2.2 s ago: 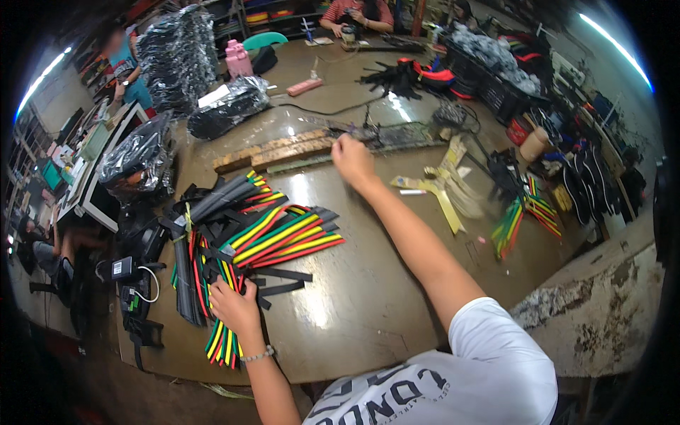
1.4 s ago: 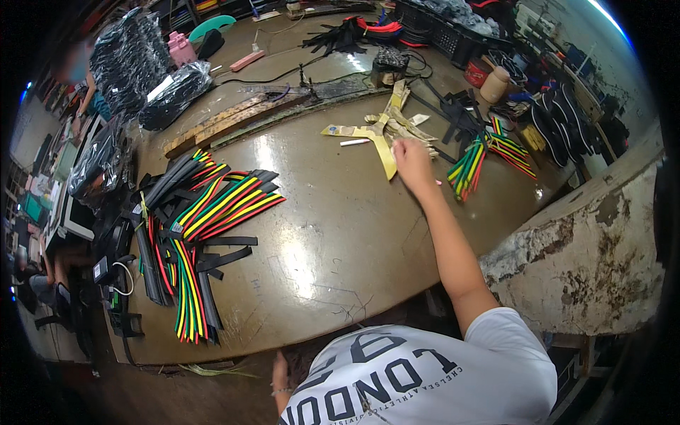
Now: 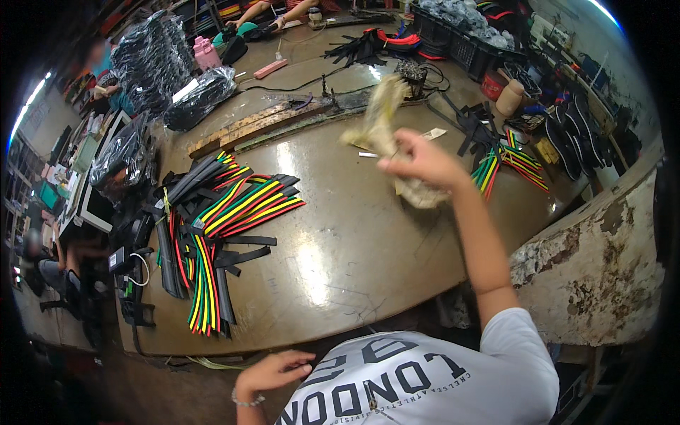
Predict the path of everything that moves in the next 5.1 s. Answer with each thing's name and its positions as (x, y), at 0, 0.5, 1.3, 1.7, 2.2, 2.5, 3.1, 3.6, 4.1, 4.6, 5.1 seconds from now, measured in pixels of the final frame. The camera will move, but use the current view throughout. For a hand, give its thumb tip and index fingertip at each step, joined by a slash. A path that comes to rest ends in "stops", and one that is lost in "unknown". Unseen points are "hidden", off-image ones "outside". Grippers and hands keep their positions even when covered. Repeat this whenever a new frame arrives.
stack of cream Y-shaped cardboard templates: (391, 143) (272, 263) (249, 212) (255, 200) (278, 209) (289, 204) (291, 201) (295, 195) (291, 200) (227, 209) (332, 167)
cream Y-shaped template marked X #12: hidden hidden hidden hidden hidden hidden hidden hidden hidden (313, 207) (328, 222)
yellow Y-shaped template: (394, 145) (395, 144) (425, 92) (433, 138) stops
white marking pencil: (368, 155) (368, 155) (368, 155) (368, 155) (368, 155) (368, 155) (368, 155) (368, 155) (368, 155) (368, 155) (370, 184)
left hand: (305, 371)/(310, 361) (261, 256)/(274, 239) (250, 224)/(261, 216) (256, 210)/(263, 201) (277, 218)/(281, 205) (289, 222)/(284, 201) (289, 222)/(281, 201) (290, 225)/(278, 200) (276, 212)/(281, 200) (228, 215)/(238, 212) (323, 173)/(332, 172)
right hand: (385, 170)/(384, 151) (380, 161)/(403, 157) (437, 104)/(440, 100) (368, 145)/(384, 141) (296, 216)/(296, 207) (295, 224)/(295, 210) (298, 220)/(298, 199) (307, 211)/(306, 196) (299, 216)/(300, 210) (326, 214)/(334, 217) (382, 186)/(383, 181)

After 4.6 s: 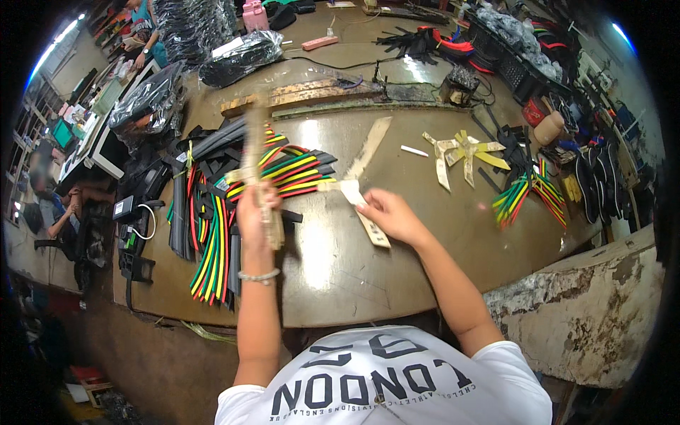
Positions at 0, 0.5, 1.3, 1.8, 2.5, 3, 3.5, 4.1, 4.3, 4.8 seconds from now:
stack of cream Y-shaped cardboard templates: (256, 175) (372, 154) (410, 129) stops
white marking pencil: (414, 151) (406, 179) (354, 244) (365, 241) (355, 239) (341, 236) (343, 242) (309, 151) (315, 128) (308, 137)
left hand: (256, 182)/(267, 180) (364, 158)/(372, 159) (349, 248)/(349, 238) (354, 243)/(357, 237) (344, 242)/(346, 237) (336, 238)/(334, 240) (330, 241)/(336, 247) (307, 167)/(305, 157) (309, 141)/(307, 132) (303, 157)/(303, 136)
right hand: (359, 201)/(365, 205) (417, 185)/(418, 180) (369, 238)/(368, 236) (366, 245)/(365, 236) (351, 232)/(352, 230) (340, 232)/(339, 235) (568, 129)/(567, 127) (571, 127)/(575, 127) (577, 132)/(581, 136) (564, 88)/(557, 76)

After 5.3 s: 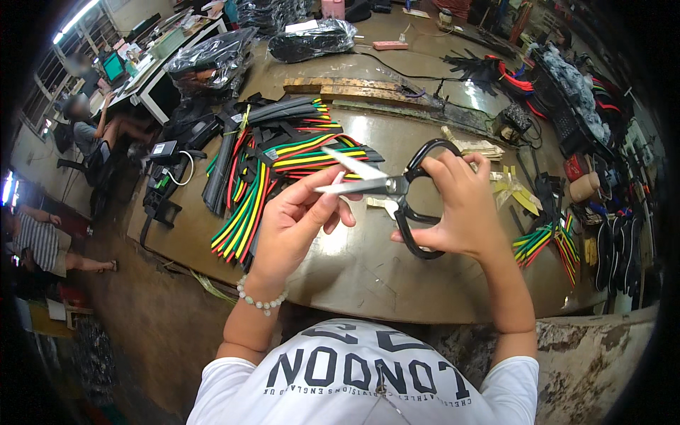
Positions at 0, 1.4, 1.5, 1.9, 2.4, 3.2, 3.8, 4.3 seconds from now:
cream Y-shaped template marked X #12: (390, 206) (390, 206) (390, 206) (390, 206) (400, 211) (388, 250) (361, 272) (413, 252)
white marking pencil: (337, 181) (324, 207) (330, 215) (385, 245) (406, 227) (408, 251) (384, 285) (441, 252)
black-handled scissors: (398, 186) (552, 217) (555, 232) (547, 242) stops
green, yellow and red striped strap with black tab: hidden hidden hidden hidden (323, 148) (312, 122) (348, 220) (369, 227)
left hand: (328, 197)/(340, 166) (319, 212)/(340, 200) (325, 217)/(344, 215) (380, 247)/(384, 242) (298, 190)/(271, 172) (312, 137)/(299, 122) (338, 230)/(331, 226) (364, 230)/(375, 202)
right hand: (396, 232)/(424, 164) (541, 221)/(551, 232) (548, 230)/(557, 239) (378, 248)/(374, 237) (407, 231)/(414, 227) (403, 255)/(410, 248) (376, 278)/(386, 276) (432, 258)/(445, 260)

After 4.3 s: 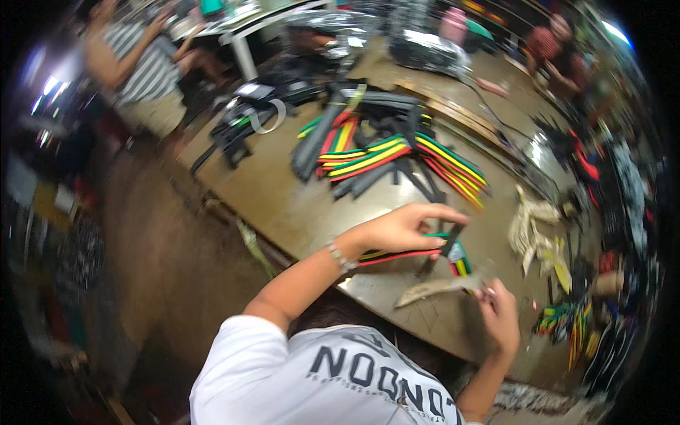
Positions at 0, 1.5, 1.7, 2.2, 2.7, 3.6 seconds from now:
cream Y-shaped template marked X #12: (467, 283) (438, 242) stops
white marking pencil: (488, 292) (438, 266) (443, 268) (474, 302) (457, 316) hidden
green, yellow and red striped strap with black tab: (446, 244) (430, 242) stops
left hand: (442, 246)/(459, 224) (411, 262)/(416, 249) (424, 256)/(426, 246) (446, 284)/(436, 235) (447, 294)/(436, 235) (451, 294)/(437, 242)
right hand: (478, 295)/(487, 301) (434, 264)/(444, 248) (441, 267)/(448, 256) (473, 299)/(473, 297) (455, 309)/(462, 301) (447, 235)/(444, 225)

